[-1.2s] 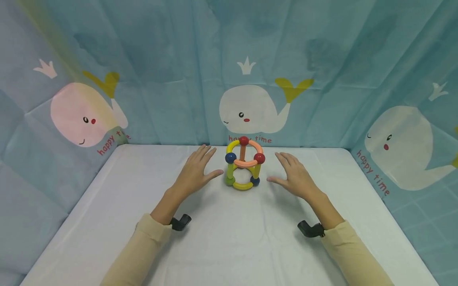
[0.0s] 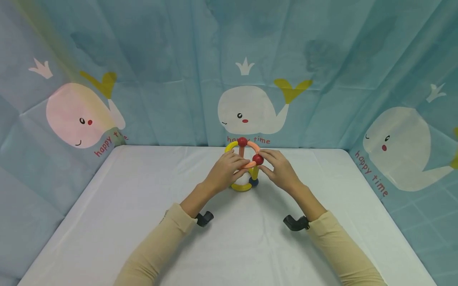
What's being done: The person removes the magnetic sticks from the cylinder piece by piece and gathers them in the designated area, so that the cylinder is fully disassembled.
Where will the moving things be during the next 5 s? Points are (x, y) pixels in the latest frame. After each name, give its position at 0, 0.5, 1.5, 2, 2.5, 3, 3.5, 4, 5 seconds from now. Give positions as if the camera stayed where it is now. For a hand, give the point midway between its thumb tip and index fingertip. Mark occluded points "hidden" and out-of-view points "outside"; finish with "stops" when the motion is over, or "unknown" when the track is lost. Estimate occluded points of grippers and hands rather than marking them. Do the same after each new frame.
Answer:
colorful magnetic cylinder frame: (243, 167) (243, 167) (243, 167) (243, 167) (243, 167) (243, 166) (244, 169) (243, 175) (244, 176)
orange curved magnetic stick: (247, 165) (247, 168) (240, 171) (236, 172) (236, 172) (236, 172) (244, 178) (255, 184) (258, 185)
yellow curved magnetic stick: (230, 146) (230, 146) (230, 146) (230, 146) (230, 146) (231, 145) (228, 153) (231, 168) (228, 164)
blue magnetic ball: (229, 159) (229, 159) (229, 159) (229, 159) (229, 159) (230, 158) (234, 165) (245, 175) (248, 177)
green straight magnetic stick: (229, 172) (229, 172) (229, 172) (229, 172) (229, 172) (229, 170) (234, 178) (244, 188) (245, 190)
left hand: (245, 168) (244, 170) (242, 171) (226, 157) (222, 166) (227, 169) (232, 179) (242, 188) (224, 180)
right hand: (254, 161) (254, 160) (254, 160) (259, 160) (255, 167) (250, 171) (252, 169) (251, 167) (258, 169)

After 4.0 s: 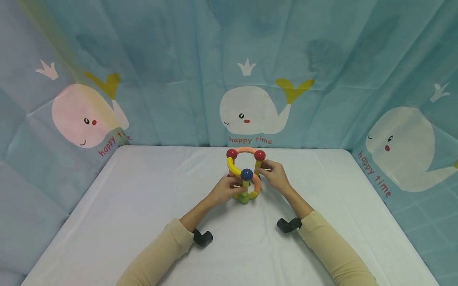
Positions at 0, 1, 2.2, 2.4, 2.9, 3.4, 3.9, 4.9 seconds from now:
orange curved magnetic stick: (257, 184) (259, 185) (259, 185) (259, 185) (264, 180) (277, 172) (285, 159) (283, 162)
left hand: (244, 188) (225, 179) (248, 178) stops
right hand: (252, 167) (259, 169) (252, 180) (252, 180) (259, 178) (271, 169) (282, 159) (280, 163)

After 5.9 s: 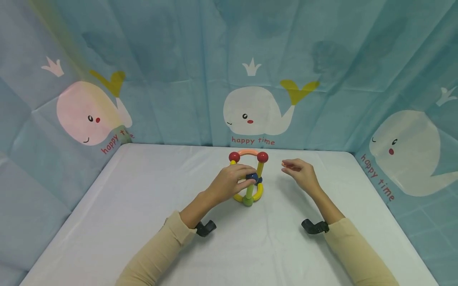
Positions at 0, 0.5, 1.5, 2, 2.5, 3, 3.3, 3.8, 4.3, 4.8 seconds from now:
yellow curved magnetic stick: (233, 163) (233, 163) (233, 163) (237, 171) (237, 171) (235, 172) (233, 172) (230, 170) stops
left hand: (252, 179) (250, 178) (223, 169) (233, 171) (233, 170) (233, 172) (232, 173) (228, 173) (225, 178) (237, 193)
right hand: (279, 166) (263, 174) (247, 177) stops

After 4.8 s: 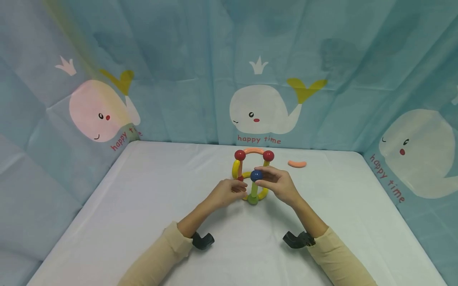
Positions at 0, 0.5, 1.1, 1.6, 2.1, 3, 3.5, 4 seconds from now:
blue magnetic ball: (257, 176) (256, 177) (256, 177) (256, 176) (256, 176) (278, 154) (279, 151) (262, 157)
left hand: (243, 191) (253, 188) stops
right hand: (251, 177) (252, 178) (252, 178) (252, 178) (252, 177) (274, 155) (274, 150) (259, 154)

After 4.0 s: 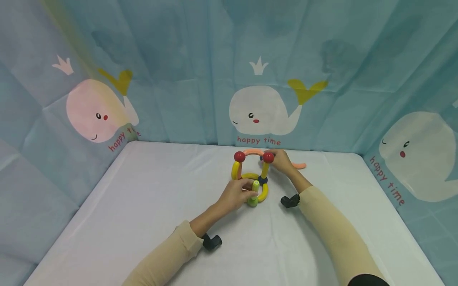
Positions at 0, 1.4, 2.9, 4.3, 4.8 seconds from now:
green straight magnetic stick: (255, 190) (255, 190) (255, 190) (255, 188) (263, 183)
left hand: (253, 192) (254, 192) (253, 193) (250, 202) (250, 202)
right hand: (259, 155) (265, 157) (254, 187) (250, 188) (256, 181)

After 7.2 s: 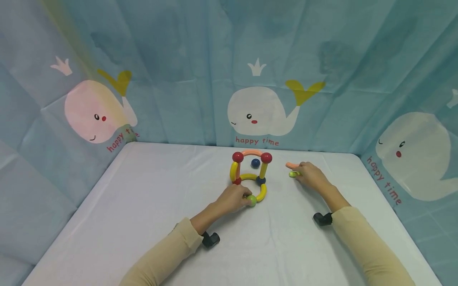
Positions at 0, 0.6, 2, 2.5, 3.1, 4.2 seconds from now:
yellow curved magnetic stick: (233, 171) (233, 171) (232, 169) (228, 167) (219, 169) (165, 194)
left hand: (248, 202) (249, 192) (228, 171) (224, 168) (214, 169) (157, 193)
right hand: (290, 176) (284, 161) (232, 160) stops

